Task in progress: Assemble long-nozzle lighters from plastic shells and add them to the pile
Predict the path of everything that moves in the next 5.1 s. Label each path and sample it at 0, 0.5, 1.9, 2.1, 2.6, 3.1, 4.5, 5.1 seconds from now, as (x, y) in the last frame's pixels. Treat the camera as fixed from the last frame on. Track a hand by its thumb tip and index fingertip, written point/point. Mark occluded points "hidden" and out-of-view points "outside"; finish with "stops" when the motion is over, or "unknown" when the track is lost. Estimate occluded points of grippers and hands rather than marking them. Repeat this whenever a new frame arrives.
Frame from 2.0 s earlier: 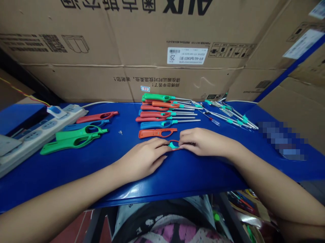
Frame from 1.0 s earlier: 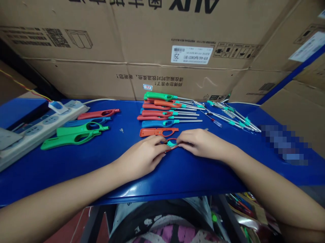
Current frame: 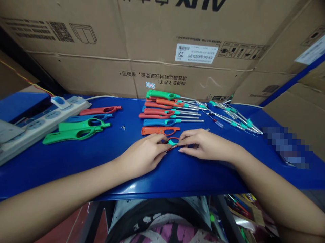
orange lighter body with long metal nozzle: (172, 144) (173, 145) (171, 148) (171, 148) (171, 148) (170, 137) (170, 126) (170, 125)
orange plastic shell half: (159, 131) (160, 131) (168, 145) (168, 145) (168, 145) (167, 134) (166, 125) (167, 124)
left hand: (165, 151)/(174, 149) (166, 151)/(175, 151) (162, 151)/(167, 144) (162, 151)/(166, 144) (162, 150)/(165, 145) (162, 141)/(162, 137) (160, 131)/(163, 123) (160, 132)/(162, 126)
right hand: (181, 151)/(177, 152) (183, 137)/(173, 135) (179, 154)/(175, 142) (178, 153)/(174, 142) (178, 152)/(173, 143) (181, 139)/(177, 136) (187, 128)/(182, 124) (186, 129)/(182, 122)

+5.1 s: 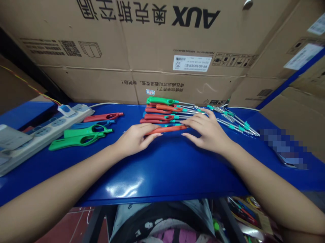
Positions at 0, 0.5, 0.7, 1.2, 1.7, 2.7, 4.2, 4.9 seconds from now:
orange lighter body with long metal nozzle: (170, 130) (169, 126) (170, 129) (169, 131) (170, 135) (174, 145) (177, 146) (177, 146)
orange plastic shell half: (167, 129) (165, 126) (166, 128) (166, 130) (167, 134) (169, 144) (172, 146) (172, 146)
small screwdriver with clear and red handle: (215, 126) (215, 126) (215, 126) (215, 126) (215, 126) (217, 121) (187, 115) (187, 121)
left hand: (160, 136)/(162, 131) (157, 133)/(160, 126) (158, 135)/(161, 128) (158, 135)/(163, 128) (161, 140)/(166, 133) (160, 148)/(164, 145) (163, 135)/(167, 132) (156, 127)/(162, 131)
right hand: (185, 133)/(181, 126) (192, 126)/(189, 124) (188, 129)/(187, 129) (186, 133)/(184, 131) (184, 134)/(182, 134) (214, 122)/(218, 123) (185, 113)/(185, 115) (184, 118)/(183, 120)

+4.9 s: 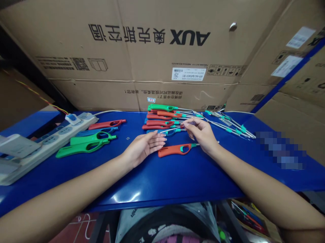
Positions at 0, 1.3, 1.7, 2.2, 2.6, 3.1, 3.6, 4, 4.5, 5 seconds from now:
small screwdriver with clear and red handle: (187, 126) (192, 125) (192, 126) (192, 126) (192, 126) (192, 125) (194, 125) (191, 137) (185, 139) (185, 136)
left hand: (158, 132)/(163, 136) (171, 145)/(170, 143) (172, 146)/(170, 144) (172, 146)/(171, 145) (172, 147)/(171, 146) (173, 147)/(172, 147) (172, 146)/(171, 146) (173, 152)/(173, 151) (176, 161)/(175, 147) (173, 164)/(176, 150)
right hand: (184, 123)/(183, 125) (193, 116)/(192, 119) (191, 117)/(191, 120) (191, 117)/(191, 120) (190, 117)/(191, 120) (189, 118)/(190, 120) (191, 119)/(193, 121) (191, 139)/(187, 120) (181, 145)/(180, 126) (180, 139)/(182, 121)

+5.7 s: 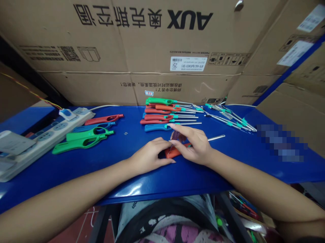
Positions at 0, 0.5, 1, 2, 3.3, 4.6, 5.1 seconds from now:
left hand: (175, 161)/(177, 150) (174, 161)/(171, 155) (176, 162)/(173, 155) stops
right hand: (173, 142)/(170, 125) (173, 142)/(166, 123) (174, 139)/(162, 125) (173, 142)/(169, 134) (175, 142)/(166, 132) (177, 137)/(164, 130) (178, 139)/(162, 130)

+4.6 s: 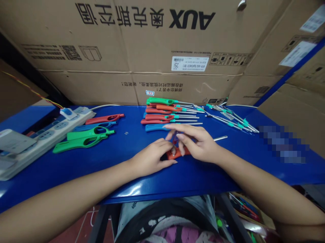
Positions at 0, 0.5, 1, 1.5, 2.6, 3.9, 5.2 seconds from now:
orange lighter body with long metal nozzle: (178, 153) (178, 153) (177, 153) (177, 153) (177, 154) (182, 145) (168, 98)
orange plastic shell half: (175, 153) (175, 153) (174, 154) (174, 154) (174, 154) (177, 144) (164, 97)
small screwdriver with clear and red handle: (176, 141) (175, 141) (174, 142) (174, 144) (174, 149) (212, 102) hidden
left hand: (177, 162)/(174, 157) (176, 162)/(175, 155) (175, 162)/(176, 155) (175, 162)/(177, 154) (176, 160)/(176, 156) (165, 148)/(173, 139) (155, 95)/(153, 95)
right hand: (179, 137)/(166, 130) (179, 140)/(164, 130) (178, 141)/(165, 132) (178, 144)/(164, 136) (179, 147)/(164, 149) (206, 102)/(203, 95) (209, 132)/(205, 128)

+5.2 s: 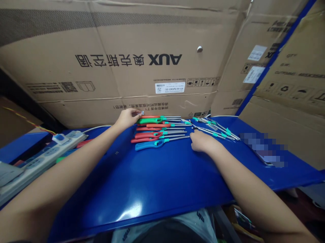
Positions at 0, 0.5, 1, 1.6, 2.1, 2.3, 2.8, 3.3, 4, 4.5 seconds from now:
red plastic shell half: (84, 143) (84, 143) (93, 139) (132, 143) (162, 168) (154, 168) (147, 164) (146, 157) (147, 156) (146, 153)
red plastic shell half: (84, 144) (84, 144) (94, 141) (137, 143) (162, 170) (154, 170) (150, 167) (153, 162) (162, 170) (162, 170)
left hand: (143, 114)/(142, 114) (114, 136)/(110, 131) (111, 138)/(108, 137) (145, 142)/(144, 140) (172, 180)/(172, 165) (151, 182)/(158, 162) (146, 172)/(146, 168) (151, 168)/(147, 164) (149, 158)/(149, 154) (151, 156)/(150, 150)
right hand: (195, 144)/(192, 141) (182, 139)/(180, 135) (166, 147)/(165, 147) (161, 159)/(153, 153) (163, 154)/(157, 152) (163, 155)/(157, 153) (161, 173)/(167, 168) (164, 152)/(169, 152) (166, 167)/(172, 164) (166, 154)/(168, 154)

